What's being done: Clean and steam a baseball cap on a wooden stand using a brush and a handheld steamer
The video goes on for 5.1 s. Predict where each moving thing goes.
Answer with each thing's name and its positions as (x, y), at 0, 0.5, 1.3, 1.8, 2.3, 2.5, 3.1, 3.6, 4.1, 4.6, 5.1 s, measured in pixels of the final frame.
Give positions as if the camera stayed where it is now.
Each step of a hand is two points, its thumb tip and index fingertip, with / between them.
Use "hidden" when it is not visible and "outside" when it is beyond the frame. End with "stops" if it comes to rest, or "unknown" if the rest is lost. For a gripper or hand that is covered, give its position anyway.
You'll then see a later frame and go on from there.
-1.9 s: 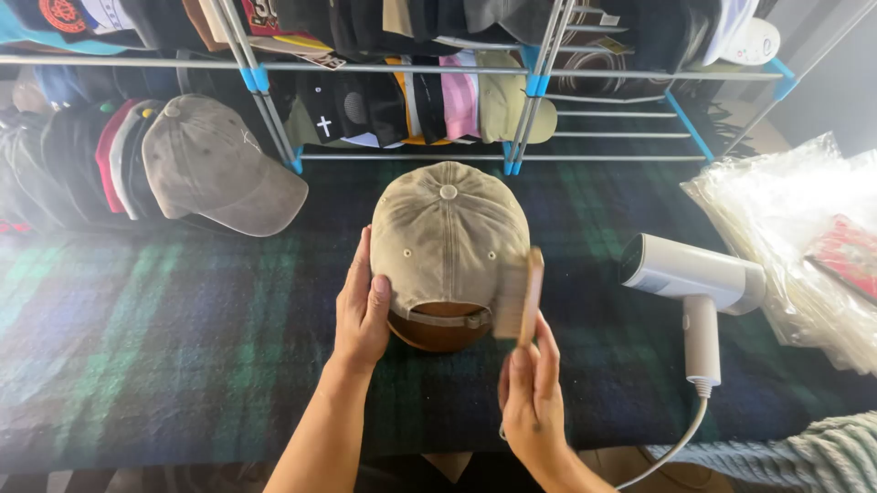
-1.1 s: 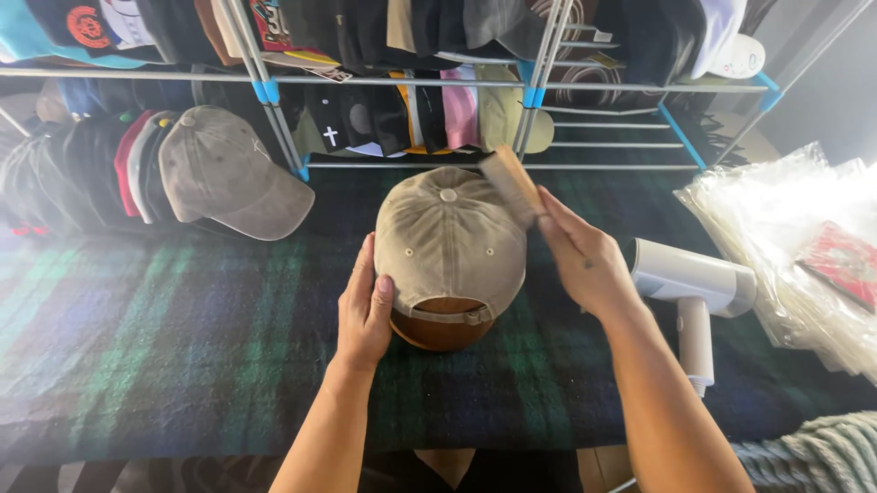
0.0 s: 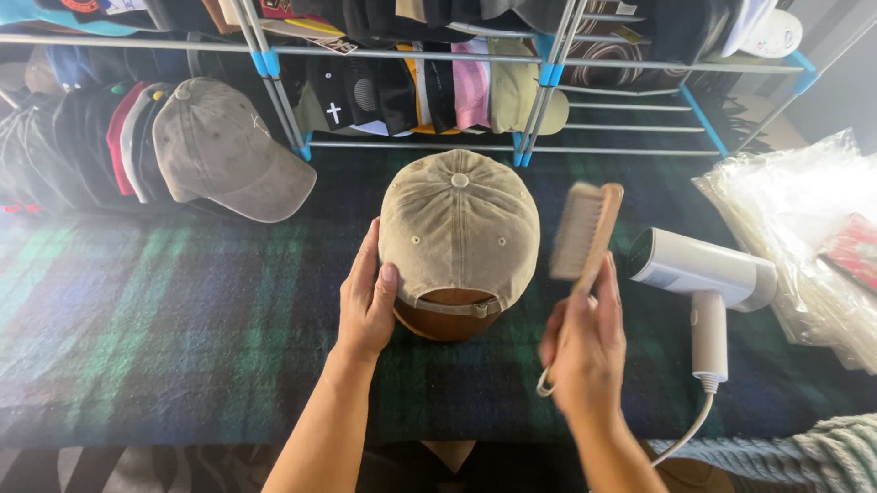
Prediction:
wooden brush: (585, 251) (552, 222) (392, 328) (459, 252) (413, 293) (374, 312) (406, 189) (355, 278) (361, 285) (347, 232) (362, 227)
left hand: (390, 266)/(376, 223) (389, 283)/(368, 234) (408, 419)/(365, 348) (477, 302)/(424, 255) (433, 332)/(391, 294) (376, 334)/(354, 308) (392, 231)/(379, 177) (344, 286)/(346, 279) (351, 299)/(347, 273) (331, 275)/(319, 229) (355, 239)/(359, 235)
right hand: (581, 298)/(608, 253) (576, 281)/(583, 232) (443, 380)/(441, 351) (501, 157)/(490, 139) (512, 169)/(490, 157) (517, 172)/(493, 159) (513, 175)/(491, 159) (520, 174)/(495, 157) (525, 173)/(494, 158) (537, 175)/(515, 158) (544, 179)/(513, 162)

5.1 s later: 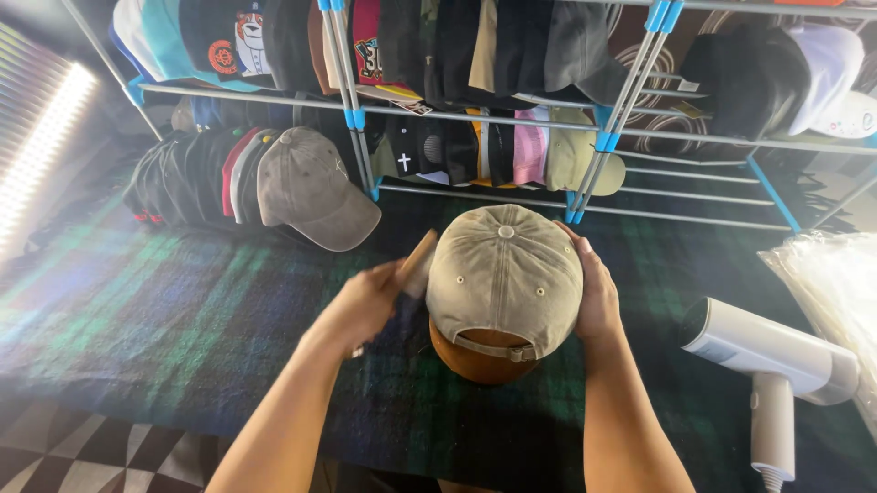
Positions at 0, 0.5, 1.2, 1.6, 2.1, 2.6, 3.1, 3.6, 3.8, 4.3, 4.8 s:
wooden brush: (412, 267) (417, 259) (417, 247) (409, 225) (490, 226) (518, 338) (497, 364) (503, 274) (484, 399) (496, 371) (444, 338)
left hand: (405, 277)/(409, 274) (402, 278)/(412, 256) (426, 260)/(410, 235) (403, 259)/(382, 217) (483, 254)/(494, 198) (470, 370)/(517, 309) (470, 391)/(503, 333) (494, 308)/(513, 245) (468, 428)/(494, 368) (482, 402)/(503, 343) (466, 369)/(428, 337)
right hand: (588, 240)/(560, 221) (586, 236)/(556, 223) (585, 247)/(543, 226) (605, 258)/(566, 220) (518, 217)/(500, 210) (500, 215)/(482, 213) (507, 213)/(491, 204) stops

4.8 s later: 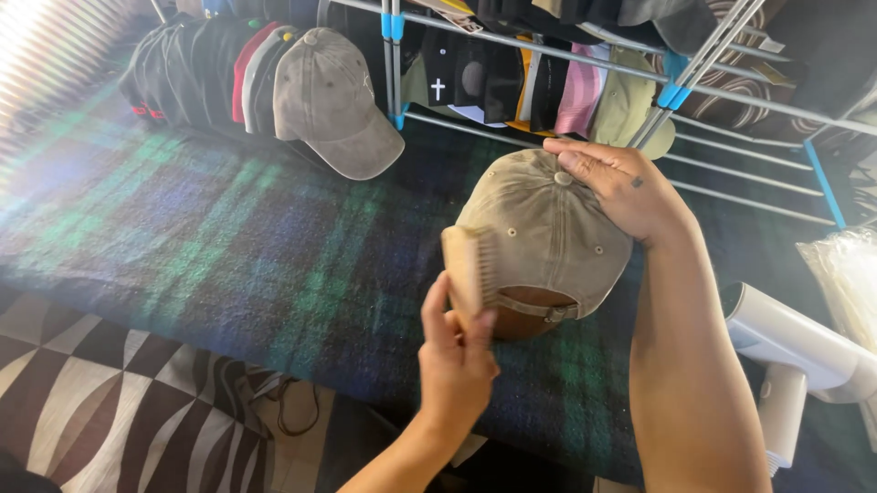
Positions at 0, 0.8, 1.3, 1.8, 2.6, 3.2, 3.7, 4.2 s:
wooden brush: (467, 285) (527, 172) (546, 359) (426, 297) (535, 359) (535, 353) (458, 316) (375, 264)
left hand: (488, 320)/(449, 282) (473, 210)/(457, 161) (536, 387)/(530, 332) (417, 324)/(411, 283) (514, 368)/(543, 341) (523, 379)/(535, 336) (454, 346)/(446, 304) (375, 292)/(351, 240)
right hand: (561, 156)/(544, 146) (557, 160)/(547, 152) (527, 207)/(518, 164) (522, 217)/(514, 171) (523, 216)/(515, 170) (524, 215)/(515, 170) (525, 213)/(518, 168) (539, 185)/(540, 129)

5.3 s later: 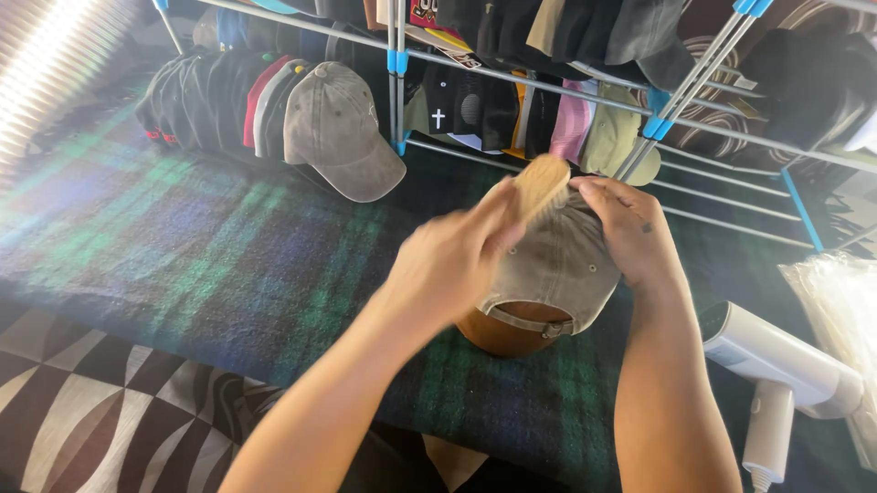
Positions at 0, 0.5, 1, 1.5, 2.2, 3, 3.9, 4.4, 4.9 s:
wooden brush: (529, 197) (429, 239) (433, 215) (615, 201) (592, 266) (624, 236) (637, 293) (637, 306) (654, 303)
khaki baseball cap: (551, 257) (551, 257) (551, 257) (551, 257) (551, 257) (551, 257) (551, 257) (551, 257) (555, 239)
left hand: (520, 230)/(516, 185) (417, 241)/(416, 230) (441, 233)/(413, 212) (493, 135)/(525, 154) (494, 161)/(515, 170) (465, 211)/(494, 202) (463, 216)/(483, 205) (463, 220)/(483, 206) (492, 273)/(472, 199)
right hand: (577, 189)/(563, 182) (593, 199)/(581, 180) (542, 306)/(538, 264) (646, 246)/(644, 209) (613, 333)/(623, 290) (627, 291)/(618, 263) (645, 317)/(630, 323) (618, 339)/(647, 329) (618, 286)/(626, 245)

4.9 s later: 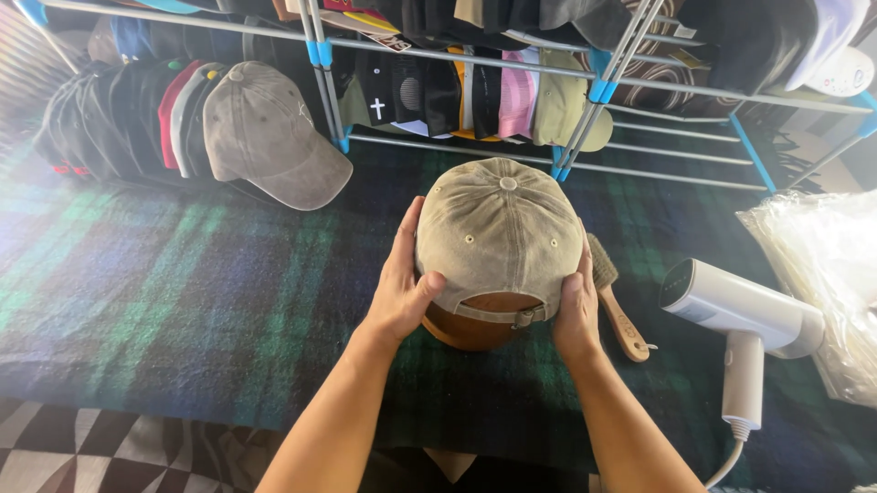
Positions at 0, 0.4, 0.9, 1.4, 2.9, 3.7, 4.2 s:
white handheld steamer: (743, 311) (743, 311) (743, 311) (747, 315) (149, 131) (456, 84) (383, 107)
left hand: (443, 280)/(416, 199) (452, 311)/(416, 205) (401, 305)/(371, 203) (424, 447)/(422, 410) (211, 222)/(174, 320) (420, 142)/(405, 133) (368, 166)/(364, 142)
right hand: (576, 270)/(581, 223) (563, 301)/(580, 239) (621, 290)/(651, 234) (726, 369)/(743, 367) (562, 200)/(559, 168) (519, 192)/(501, 168) (522, 195)/(506, 169)

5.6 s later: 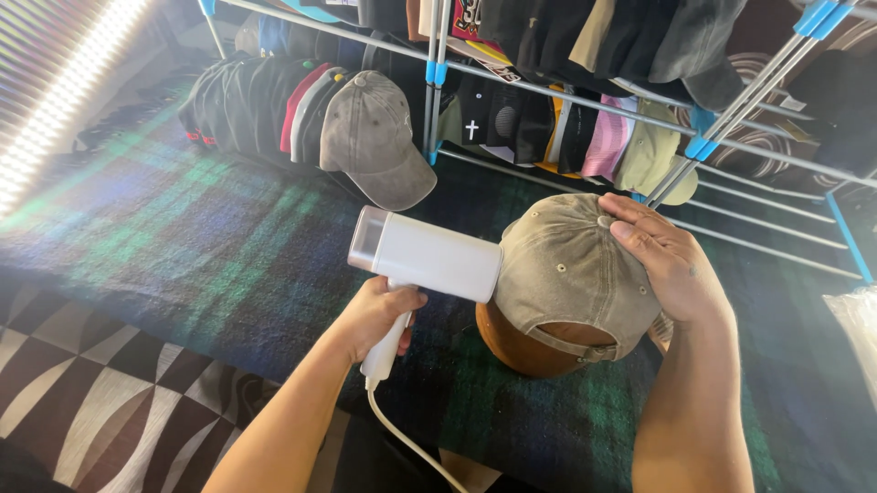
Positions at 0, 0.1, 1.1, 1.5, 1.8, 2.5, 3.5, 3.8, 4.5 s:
white handheld steamer: (423, 257) (421, 262) (555, 125) (461, 182) (433, 227) (607, 144) (484, 302) (463, 333) (421, 314)
left hand: (421, 300)/(413, 301) (418, 306)/(410, 306) (514, 157)/(487, 121) (443, 222)/(439, 226) (425, 266)/(420, 266) (556, 205)/(521, 195) (490, 346)/(486, 303) (480, 347)/(463, 309) (442, 351)/(437, 350)

